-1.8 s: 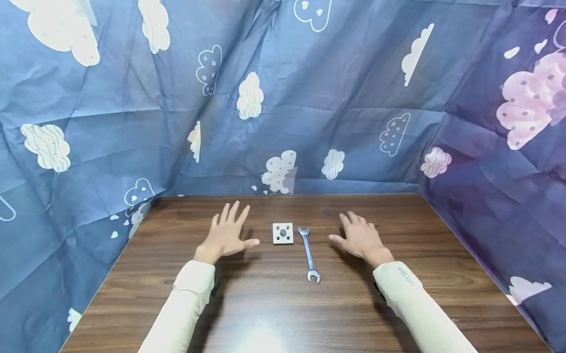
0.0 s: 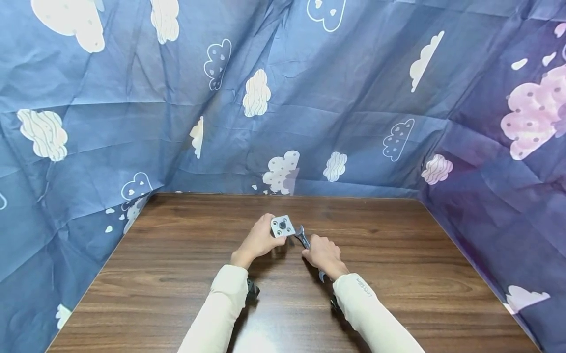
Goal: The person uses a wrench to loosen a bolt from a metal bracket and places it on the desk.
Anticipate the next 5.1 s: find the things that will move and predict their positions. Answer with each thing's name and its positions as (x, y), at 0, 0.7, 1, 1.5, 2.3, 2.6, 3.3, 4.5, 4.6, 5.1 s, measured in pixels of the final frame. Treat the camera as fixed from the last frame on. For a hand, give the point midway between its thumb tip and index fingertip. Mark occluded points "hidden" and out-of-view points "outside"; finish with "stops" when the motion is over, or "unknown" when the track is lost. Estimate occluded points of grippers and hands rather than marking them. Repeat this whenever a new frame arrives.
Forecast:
square metal bracket: (283, 227) (274, 221) (282, 224) (281, 225) (285, 233) (281, 220) (280, 224) (283, 213) (282, 216) (274, 223)
silver open-ended wrench: (310, 252) (319, 235) (314, 234) (315, 237) (317, 238) (313, 235) (309, 237) (302, 243) (308, 236) (326, 232)
black hex bolt: (283, 226) (274, 221) (283, 223) (286, 223) (288, 232) (284, 220) (283, 223) (285, 212) (285, 216) (276, 223)
left hand: (289, 230) (287, 223) (292, 225) (297, 224) (301, 234) (296, 221) (296, 225) (294, 213) (295, 217) (288, 225)
right hand: (318, 252) (324, 234) (320, 230) (315, 236) (316, 237) (313, 233) (309, 233) (302, 236) (305, 233) (328, 230)

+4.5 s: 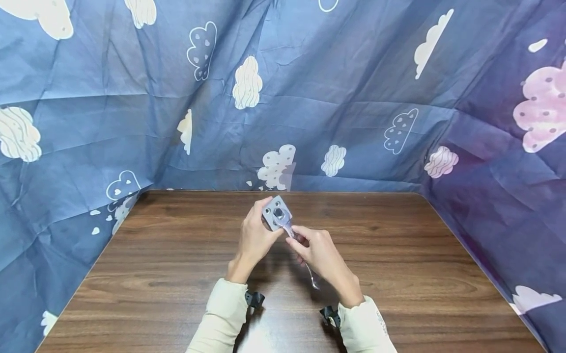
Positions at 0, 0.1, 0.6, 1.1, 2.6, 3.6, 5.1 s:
square metal bracket: (277, 214) (276, 217) (268, 224) (269, 226) (276, 232) stops
silver open-ended wrench: (297, 246) (304, 239) (323, 233) (330, 251) (320, 226) stops
black hex bolt: (279, 213) (279, 217) (270, 224) (271, 226) (282, 230) stops
left hand: (289, 213) (290, 217) (283, 226) (283, 227) (294, 233) stops
right hand: (298, 238) (301, 235) (326, 230) (338, 241) (288, 232) stops

